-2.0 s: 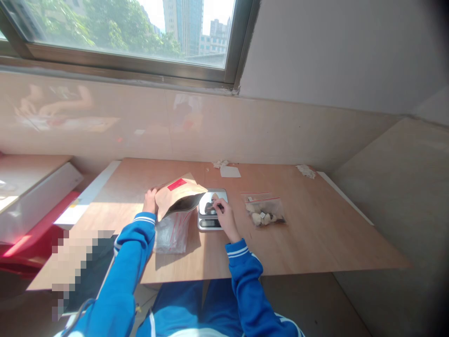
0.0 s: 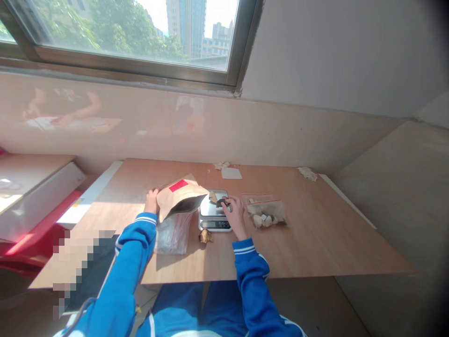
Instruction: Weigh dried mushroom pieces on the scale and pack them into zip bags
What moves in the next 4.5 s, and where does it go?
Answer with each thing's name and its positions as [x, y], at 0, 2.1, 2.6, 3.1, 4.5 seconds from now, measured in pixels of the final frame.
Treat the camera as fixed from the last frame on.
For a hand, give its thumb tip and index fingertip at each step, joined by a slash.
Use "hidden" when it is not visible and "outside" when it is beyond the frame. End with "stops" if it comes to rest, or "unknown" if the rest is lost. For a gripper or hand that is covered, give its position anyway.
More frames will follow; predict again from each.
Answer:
brown and tan dried mushroom piece: hidden hidden hidden [185, 213] [216, 196]

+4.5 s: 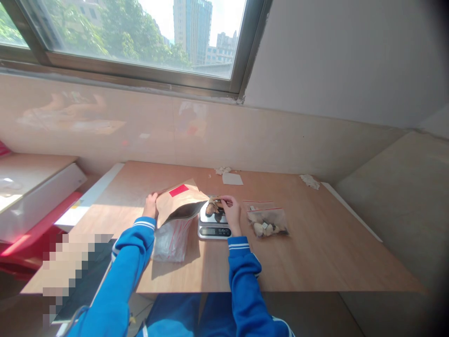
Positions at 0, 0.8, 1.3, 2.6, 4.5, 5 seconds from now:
right hand: [222, 199]/[222, 198] [220, 196]/[217, 197] [221, 192]/[222, 191] [231, 196]/[229, 194] [223, 223]/[223, 215] [223, 224]/[221, 222]

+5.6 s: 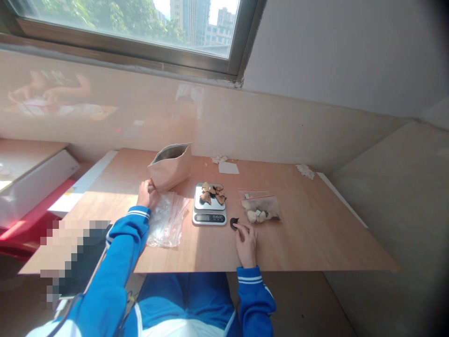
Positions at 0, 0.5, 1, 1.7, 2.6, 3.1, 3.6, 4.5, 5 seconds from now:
stack of empty clear zip bags: [167, 221] [167, 221] [164, 220] [159, 217] [168, 232] stops
clear zip bag with red seal: hidden hidden hidden [173, 215] [183, 198] [183, 210] [198, 208] [194, 203] [194, 202]
curled brown dried mushroom piece: [221, 198] [221, 198] [221, 198] [221, 198] [222, 200] [225, 200] [209, 194] hidden hidden
brown and tan dried mushroom piece: [216, 189] [216, 189] [216, 189] [216, 189] [216, 189] [216, 189] [218, 189] [221, 189] [205, 205]
left hand: [156, 190]/[154, 184] [144, 198]/[145, 192] unknown
right hand: [239, 230]/[234, 225] [242, 231]/[235, 226] [248, 232]/[242, 226] [182, 210]/[178, 214] [221, 201]/[222, 197] [222, 201]/[225, 200] [210, 191]/[211, 190] [218, 188]/[213, 186] [197, 208]/[202, 211]

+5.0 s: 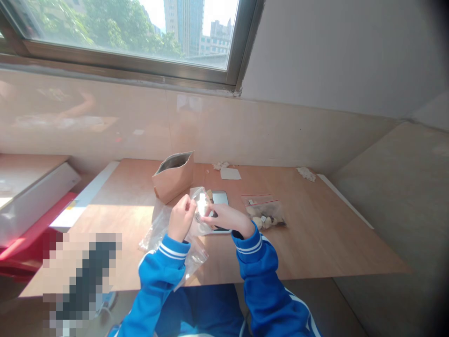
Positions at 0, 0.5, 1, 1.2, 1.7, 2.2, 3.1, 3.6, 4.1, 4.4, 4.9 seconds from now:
clear zip bag with red seal: [199, 212] [194, 207] [190, 208] [190, 208] [195, 214] [194, 216] [211, 222] [211, 222] [211, 221] [214, 221] [215, 221]
tan dried mushroom piece: [210, 204] [210, 204] [210, 199] [220, 197] [200, 193] hidden hidden hidden hidden hidden hidden
left hand: [194, 200]/[189, 211] [184, 198]/[182, 210] [178, 199]/[177, 210] [180, 199]/[179, 211] [185, 203]/[187, 213] [177, 207]/[176, 217] [189, 207]/[193, 208] [189, 206]/[188, 207] [185, 207]/[186, 209] [196, 210]/[196, 212] [195, 211]/[195, 211]
right hand: [203, 218]/[208, 222] [212, 187]/[207, 187] [209, 201]/[205, 198] [214, 193]/[211, 192] [191, 186]/[190, 195] [200, 202]/[201, 190] [238, 207]/[227, 204] [238, 208]/[230, 210] [239, 209]/[233, 212] stops

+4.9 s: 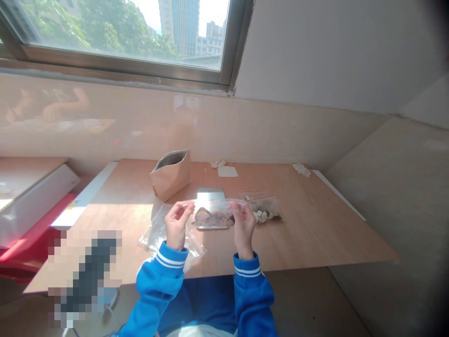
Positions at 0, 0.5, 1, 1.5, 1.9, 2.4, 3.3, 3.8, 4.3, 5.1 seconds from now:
kraft paper pouch with red label: [171, 174] [171, 174] [171, 174] [171, 174] [171, 174] [171, 174] [171, 174] [171, 174] [170, 172] [182, 196]
clear zip bag with red seal: [211, 214] [211, 215] [213, 217] [212, 218] [213, 220] [211, 220] [210, 219] [273, 213] [276, 219] [274, 215]
small dark dried mushroom piece: [244, 225] [244, 225] [244, 225] [244, 225] [244, 225] [244, 225] [244, 225] [244, 225] [244, 225] [234, 210]
left hand: [192, 205]/[192, 206] [195, 206]/[195, 206] [199, 212]/[199, 210] [199, 211]/[198, 211] [205, 214]/[203, 216] [209, 217]/[208, 214] [189, 202]/[201, 209] [164, 194]/[152, 186] [170, 194]/[159, 186] [165, 197]/[164, 191]
right hand: [234, 203]/[230, 206] [225, 205]/[223, 206] [228, 206]/[224, 206] [226, 208]/[221, 210] [219, 211]/[218, 214] [213, 213]/[212, 216] [239, 204]/[225, 214] [299, 201]/[288, 213] [267, 214]/[273, 206] [236, 212]/[230, 210]

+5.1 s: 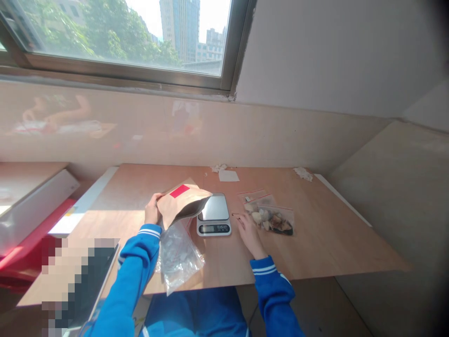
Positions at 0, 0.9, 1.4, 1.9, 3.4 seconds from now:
small dark dried mushroom piece: [236, 216] [218, 206] [209, 201] stops

